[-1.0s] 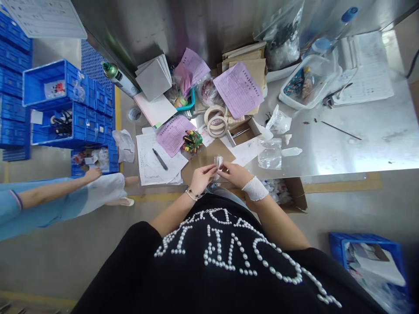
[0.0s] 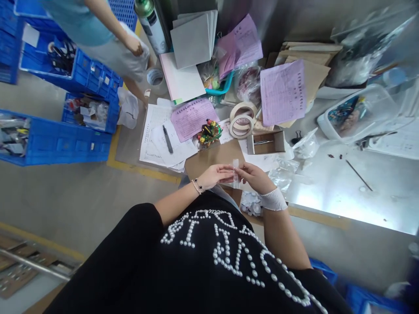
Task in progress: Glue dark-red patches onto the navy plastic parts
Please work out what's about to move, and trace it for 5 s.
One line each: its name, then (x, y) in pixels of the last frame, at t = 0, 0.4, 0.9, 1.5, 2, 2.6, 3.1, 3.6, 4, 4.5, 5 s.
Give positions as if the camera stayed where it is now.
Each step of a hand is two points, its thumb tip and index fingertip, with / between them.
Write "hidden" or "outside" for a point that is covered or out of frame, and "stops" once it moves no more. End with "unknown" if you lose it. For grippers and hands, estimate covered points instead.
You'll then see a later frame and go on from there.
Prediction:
small clear plastic bag of patches: (235, 174) (228, 169) (229, 171) (233, 176) (239, 177) (246, 183) (254, 174) (263, 176) (247, 166) (239, 163) (237, 159)
left hand: (236, 174)/(233, 170) (231, 171)/(229, 169) (236, 175)/(229, 170) (229, 176)/(232, 170) (235, 175)/(239, 173) (246, 176)/(243, 176) (254, 188)/(250, 186) (260, 177)/(252, 168) (241, 169)/(243, 162) (240, 165)/(242, 162) (239, 164)/(239, 159)
right hand: (233, 168)/(237, 175) (227, 165)/(233, 170) (228, 171)/(235, 176) (234, 176)/(235, 179) (291, 180)/(250, 171) (243, 181)/(240, 176) (258, 182)/(256, 162) (261, 184)/(252, 168) (251, 174)/(249, 165) (251, 172)/(246, 161) (246, 165)/(245, 165)

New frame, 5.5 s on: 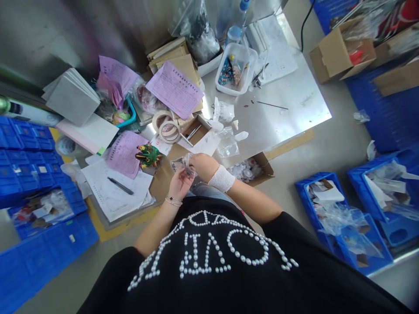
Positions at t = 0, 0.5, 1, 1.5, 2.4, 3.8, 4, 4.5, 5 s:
small clear plastic bag of patches: (183, 167) (185, 167) (182, 152) (180, 156) stops
small white glue bottle: (242, 136) (242, 136) (242, 136) (242, 136) (222, 154) (217, 156) (215, 161) (197, 184) (183, 204)
dark-red patch: hidden hidden (217, 170) (240, 170) (243, 163) (224, 144) (221, 148) (197, 173) hidden
left hand: (185, 168)/(186, 166) (186, 170)/(188, 169) (178, 152)/(187, 150) (242, 156)/(236, 150) (233, 158)/(226, 150) (223, 152)/(224, 151) (219, 158)/(222, 157) (195, 184)/(200, 182) (180, 209)/(183, 204)
right hand: (188, 171)/(191, 168) (192, 169)/(195, 167) (216, 170)/(217, 169) (238, 172)/(237, 171) (241, 162)/(241, 162) (226, 144)/(218, 150) (224, 151)/(216, 156) (196, 174)/(199, 176) (176, 199)/(182, 200)

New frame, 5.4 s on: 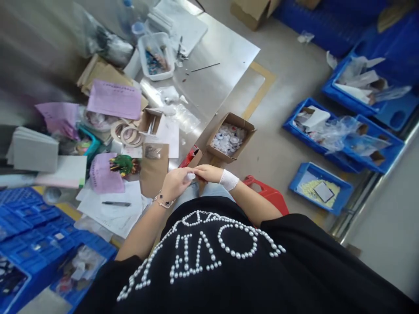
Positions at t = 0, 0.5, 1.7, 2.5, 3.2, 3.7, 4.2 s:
small white glue bottle: (190, 177) (273, 127) (257, 127) (295, 57) (203, 42) (210, 55) (205, 79)
dark-red patch: hidden hidden hidden hidden (156, 115) (161, 120) (166, 160)
left hand: (192, 176)/(193, 173) (266, 145)/(250, 127) (247, 138)/(234, 116) (239, 121)/(219, 94) (161, 113)/(159, 119) (165, 112)/(159, 127) (169, 151)/(162, 164)
right hand: (186, 174)/(192, 178) (244, 133)/(249, 139) (246, 140)/(249, 143) (217, 131)/(221, 126) (194, 94)/(194, 91) (205, 102)/(199, 94) unknown

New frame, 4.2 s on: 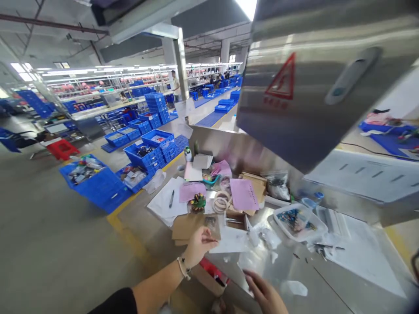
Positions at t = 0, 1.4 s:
left hand: (220, 244)/(208, 236) outside

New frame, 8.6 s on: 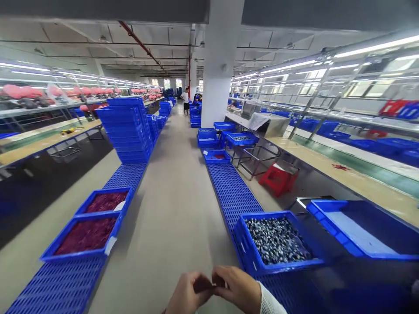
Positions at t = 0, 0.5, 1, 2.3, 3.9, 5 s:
dark-red patch: hidden (195, 161) hidden (214, 113) (225, 126) (243, 102)
navy plastic part: hidden hidden hidden hidden (232, 137) (243, 102)
left hand: (216, 295)/(210, 295) (197, 159)/(198, 163) unknown
right hand: (214, 297)/(211, 289) (204, 156)/(203, 157) (196, 130)/(195, 131) (221, 116)/(221, 118) (230, 136)/(230, 137) (243, 101)/(243, 101)

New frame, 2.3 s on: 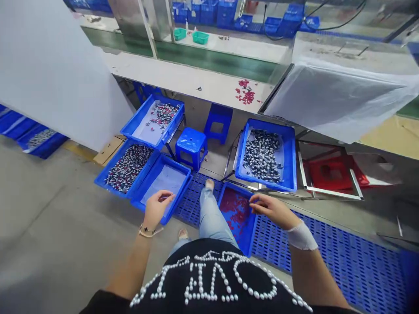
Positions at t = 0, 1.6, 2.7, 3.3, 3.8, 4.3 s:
dark-red patch: (166, 195) (188, 148) (242, 28) (230, 71) (229, 89) (236, 80)
navy plastic part: hidden (212, 150) (246, 23) (266, 97) hidden hidden
left hand: (175, 196)/(171, 197) (192, 146)/(189, 152) (244, 34)/(248, 25) (232, 69)/(229, 74) (231, 89)/(228, 91) (239, 80)/(236, 82)
right hand: (244, 204)/(246, 206) (209, 153)/(210, 154) (255, 11)/(251, 20) (266, 95)/(268, 100) (274, 134)/(274, 138) (266, 131)/(267, 135)

